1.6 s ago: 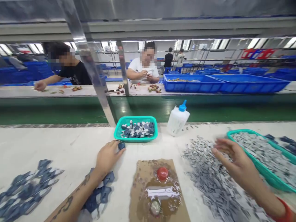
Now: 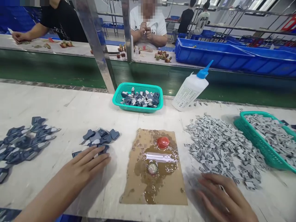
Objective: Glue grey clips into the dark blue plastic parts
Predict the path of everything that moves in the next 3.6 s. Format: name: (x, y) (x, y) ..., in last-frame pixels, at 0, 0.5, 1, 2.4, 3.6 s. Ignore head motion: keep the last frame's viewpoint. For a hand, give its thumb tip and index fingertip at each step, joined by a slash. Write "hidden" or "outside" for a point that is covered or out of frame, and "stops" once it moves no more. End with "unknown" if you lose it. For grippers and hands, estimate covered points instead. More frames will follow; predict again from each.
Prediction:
dark blue plastic part with grey tip: hidden hidden (52, 193) (114, 200) (121, 198)
small grey clip: hidden (193, 183) (170, 164) (163, 161) (153, 186)
left hand: (87, 170)/(113, 162) (97, 163)/(113, 159) (61, 172)/(72, 171) (113, 196)/(120, 179) (121, 196)/(125, 182)
right hand: (205, 197)/(198, 185) (198, 185)/(193, 180) (177, 165)/(173, 164) (166, 161)/(166, 160) (160, 188)/(155, 184)

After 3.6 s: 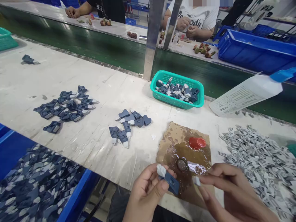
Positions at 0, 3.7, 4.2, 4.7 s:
dark blue plastic part with grey tip: (169, 180) (86, 109) stops
small grey clip: hidden (223, 177) (196, 158) (201, 154)
right hand: (205, 185)/(202, 179) (232, 182)/(229, 179) (200, 159)/(198, 159) (209, 157)/(206, 155)

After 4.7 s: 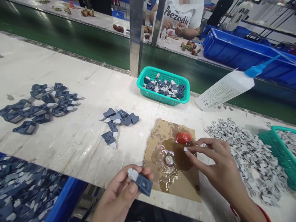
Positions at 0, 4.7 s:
dark blue plastic part with grey tip: (141, 182) (61, 117)
right hand: (193, 152)/(190, 150) (186, 155)/(186, 154)

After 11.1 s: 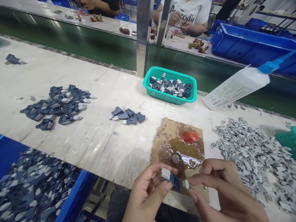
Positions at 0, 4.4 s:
left hand: (174, 179)/(171, 170) (152, 171)/(148, 160)
right hand: (194, 187)/(192, 181) (202, 153)/(200, 152)

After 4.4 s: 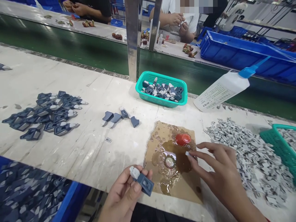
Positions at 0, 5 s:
right hand: (193, 156)/(192, 154) (208, 167)/(205, 165)

